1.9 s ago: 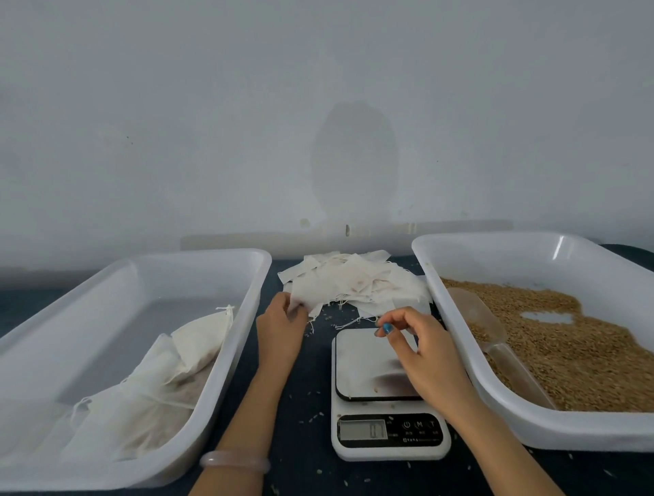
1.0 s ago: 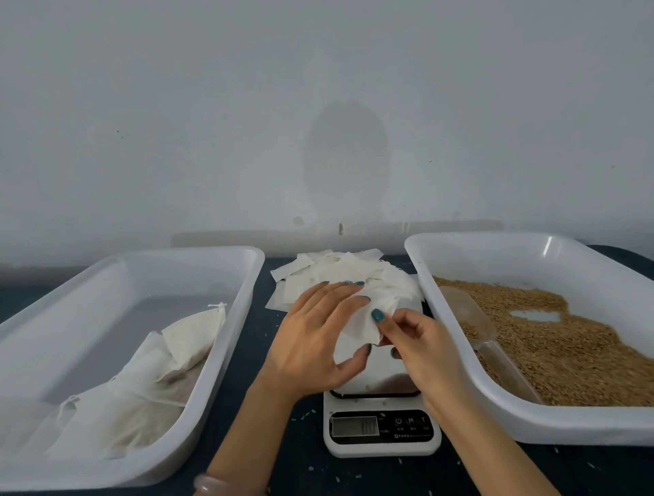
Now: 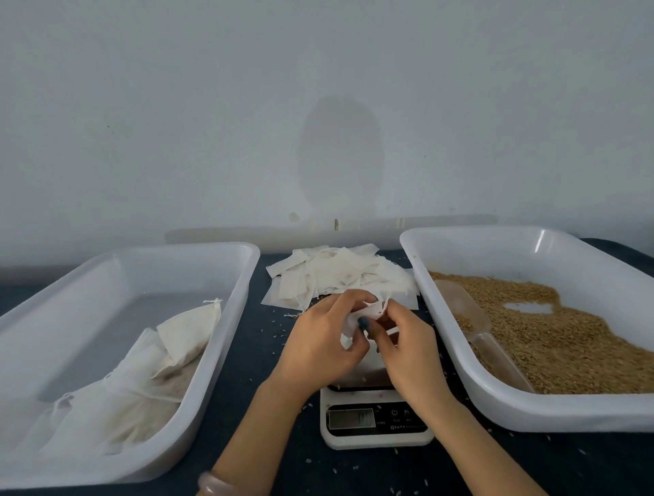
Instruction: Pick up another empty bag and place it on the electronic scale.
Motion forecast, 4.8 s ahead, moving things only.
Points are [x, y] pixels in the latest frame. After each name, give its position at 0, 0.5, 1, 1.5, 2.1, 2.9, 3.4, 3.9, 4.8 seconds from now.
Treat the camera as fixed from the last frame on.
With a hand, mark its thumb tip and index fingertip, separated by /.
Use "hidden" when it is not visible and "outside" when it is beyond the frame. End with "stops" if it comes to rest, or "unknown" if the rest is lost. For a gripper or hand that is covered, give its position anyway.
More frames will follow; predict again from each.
white drawstring bag: [365, 319] [359, 318] [353, 312] [347, 308] [354, 312] [343, 321] [344, 316] [346, 319] [341, 312]
clear plastic scoop: [473, 322] [473, 322] [473, 322] [473, 322] [473, 322] [473, 322] [473, 322] [480, 307] [480, 302]
left hand: [361, 330]/[371, 297] [358, 320]/[358, 295] [342, 316]/[336, 298] [343, 307]/[333, 295] [346, 308]/[348, 289] [348, 337]/[347, 317] [353, 333]/[349, 308] [354, 337]/[350, 309] [350, 325]/[343, 311]
right hand: [363, 320]/[363, 317] [362, 321]/[364, 316] [364, 325]/[378, 319] [345, 347]/[356, 317] [352, 341]/[362, 326] [356, 335]/[358, 328] [472, 315]/[487, 303] [486, 323]/[491, 304] [477, 308]/[487, 333]

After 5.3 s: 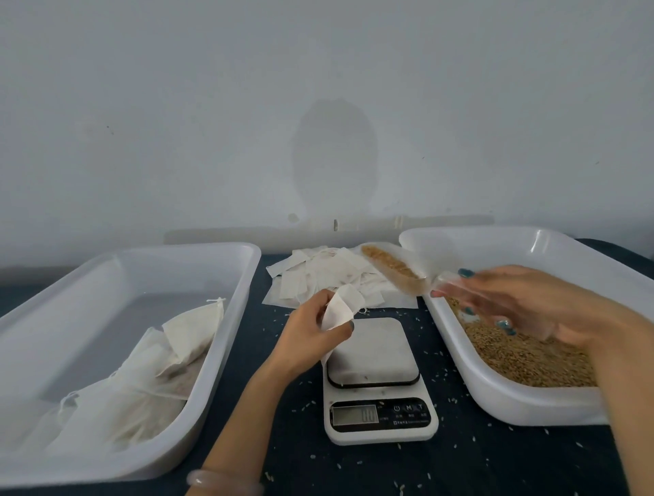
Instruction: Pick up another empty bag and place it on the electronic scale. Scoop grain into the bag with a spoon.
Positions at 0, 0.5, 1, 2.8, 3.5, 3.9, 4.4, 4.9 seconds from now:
white drawstring bag: [340, 311] [323, 322] [339, 328] [328, 324] [337, 310] [361, 319] [362, 331] [359, 334]
clear plastic scoop: [424, 281] [409, 305] [416, 298] [478, 289] [471, 318] stops
left hand: [351, 324]/[346, 309] [339, 325]/[338, 304] [362, 339]/[359, 315] [336, 288]/[357, 295] [336, 277]/[354, 284] [356, 303]/[352, 299] [359, 310]/[358, 310] [348, 302]/[348, 293]
right hand: [458, 289]/[441, 303] [450, 297]/[434, 317] [441, 275]/[444, 302] [516, 281]/[524, 298] [333, 307]/[340, 281] [364, 305]/[378, 318] [373, 309]/[377, 316] [408, 302]/[394, 314]

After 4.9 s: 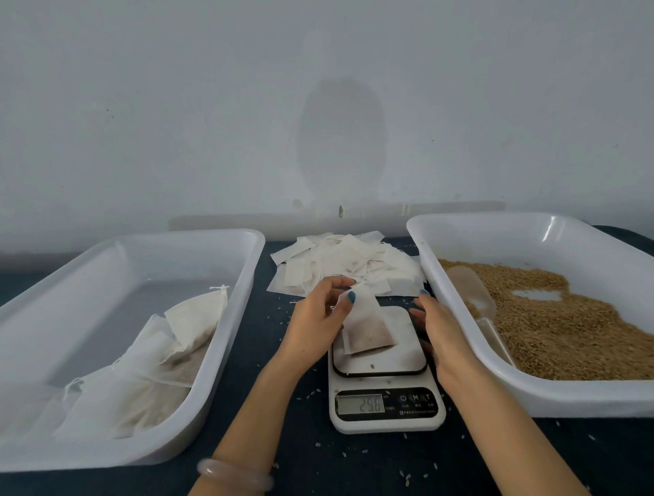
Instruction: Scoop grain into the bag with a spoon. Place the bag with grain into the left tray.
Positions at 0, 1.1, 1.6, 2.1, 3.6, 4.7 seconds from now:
white drawstring bag: [365, 322] [332, 316] [241, 346] [151, 376] stops
white drawstring bag: hidden hidden hidden hidden [306, 272] [385, 280]
white digital kitchen scale: [383, 369] [344, 373] stops
left hand: [354, 291]/[354, 281] [323, 293]/[333, 276] unknown
right hand: [415, 291]/[400, 303] [373, 307]/[371, 312] [365, 322]/[356, 313] [367, 325]/[367, 312] [367, 314]/[361, 300] [382, 275]/[373, 283]

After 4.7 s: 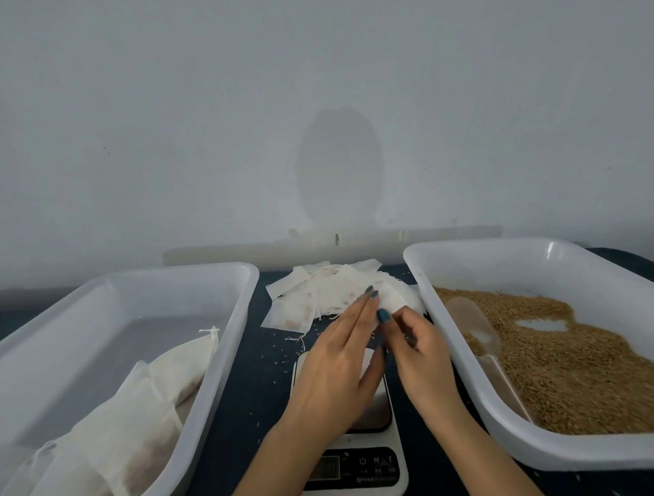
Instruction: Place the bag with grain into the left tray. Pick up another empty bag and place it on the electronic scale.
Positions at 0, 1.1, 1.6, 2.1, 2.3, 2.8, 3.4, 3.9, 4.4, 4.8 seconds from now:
white drawstring bag: [382, 319] [365, 337] [358, 340] [353, 349] [359, 348] [351, 338] [350, 338] [349, 337] stops
clear plastic scoop: [483, 344] [483, 344] [483, 344] [483, 344] [483, 344] [483, 344] [483, 344] [481, 342] [518, 332] [492, 354]
left hand: [380, 346]/[379, 293] [371, 355]/[371, 310] [335, 340]/[355, 295] [369, 365]/[359, 320] [362, 370]/[349, 322] [354, 354]/[336, 327] [358, 353]/[345, 335] [358, 350]/[340, 328] stops
right hand: [378, 313]/[370, 322] [363, 335]/[372, 342] [362, 346]/[369, 347] [360, 334]/[370, 331] [371, 326]/[380, 321] [363, 326]/[371, 344] [373, 304]/[369, 304] [482, 371]/[486, 360] [545, 361]/[533, 319] [501, 367]/[516, 392]

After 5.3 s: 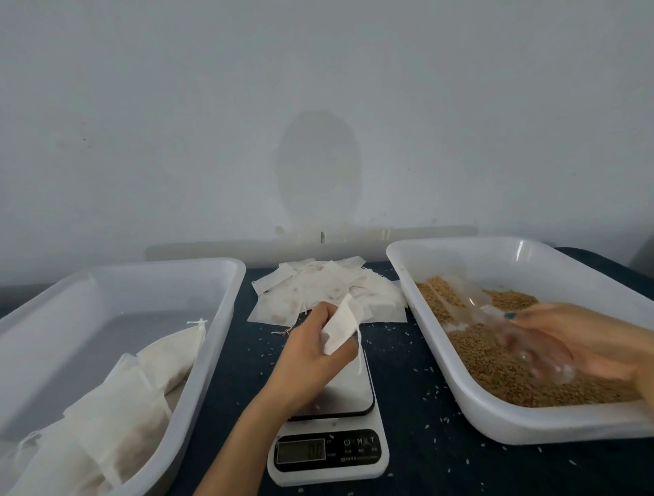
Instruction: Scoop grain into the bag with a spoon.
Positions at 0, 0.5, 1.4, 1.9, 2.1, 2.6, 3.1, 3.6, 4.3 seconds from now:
white drawstring bag: [340, 326] [338, 327] [344, 341] [336, 336] [330, 330] [320, 326] [321, 326] [319, 326] [322, 351]
clear plastic scoop: [455, 325] [440, 304] [415, 298] [404, 276] [410, 273] [471, 305] [455, 333] stops
left hand: [356, 341]/[346, 328] [352, 340]/[342, 322] [370, 356]/[357, 320] [356, 348]/[351, 322] [354, 337]/[348, 325] [323, 303]/[347, 312] [313, 311]/[336, 310] [309, 291]/[328, 269] [321, 332]/[320, 332]

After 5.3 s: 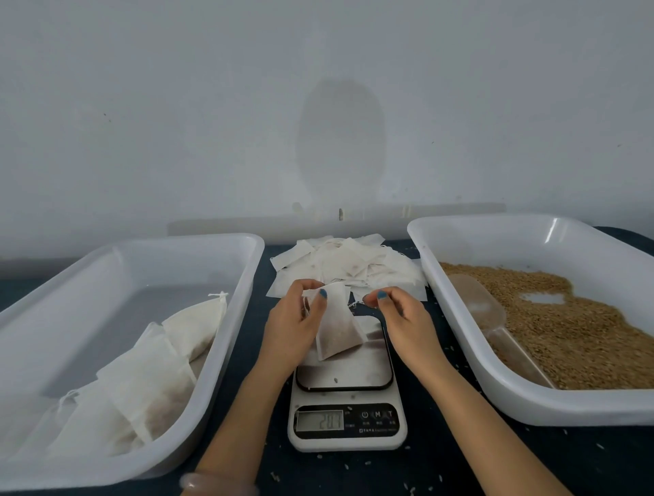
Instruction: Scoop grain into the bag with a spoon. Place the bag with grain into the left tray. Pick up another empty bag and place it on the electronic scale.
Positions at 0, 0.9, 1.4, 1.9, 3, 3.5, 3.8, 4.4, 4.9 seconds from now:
white drawstring bag: [335, 322] [198, 332] [179, 371] [180, 352] [163, 359] stops
white drawstring bag: [291, 282] [291, 282] [291, 282] [291, 282] [303, 275] [303, 274] [302, 274] [349, 258] [360, 274]
left hand: [323, 290]/[321, 287] [178, 323]/[183, 303] [164, 359]/[173, 352] [189, 353]/[178, 311] [312, 291]/[302, 287] [310, 289]/[301, 288] [290, 283]/[286, 286] [330, 296]/[329, 285] [348, 275]/[337, 264]
right hand: [379, 290]/[366, 298] [368, 307]/[356, 303] [368, 312]/[355, 307] [370, 312]/[358, 310] [375, 312]/[363, 305] [374, 313]/[361, 306] [372, 315]/[360, 307] [360, 289]/[354, 281] [370, 286]/[360, 281]

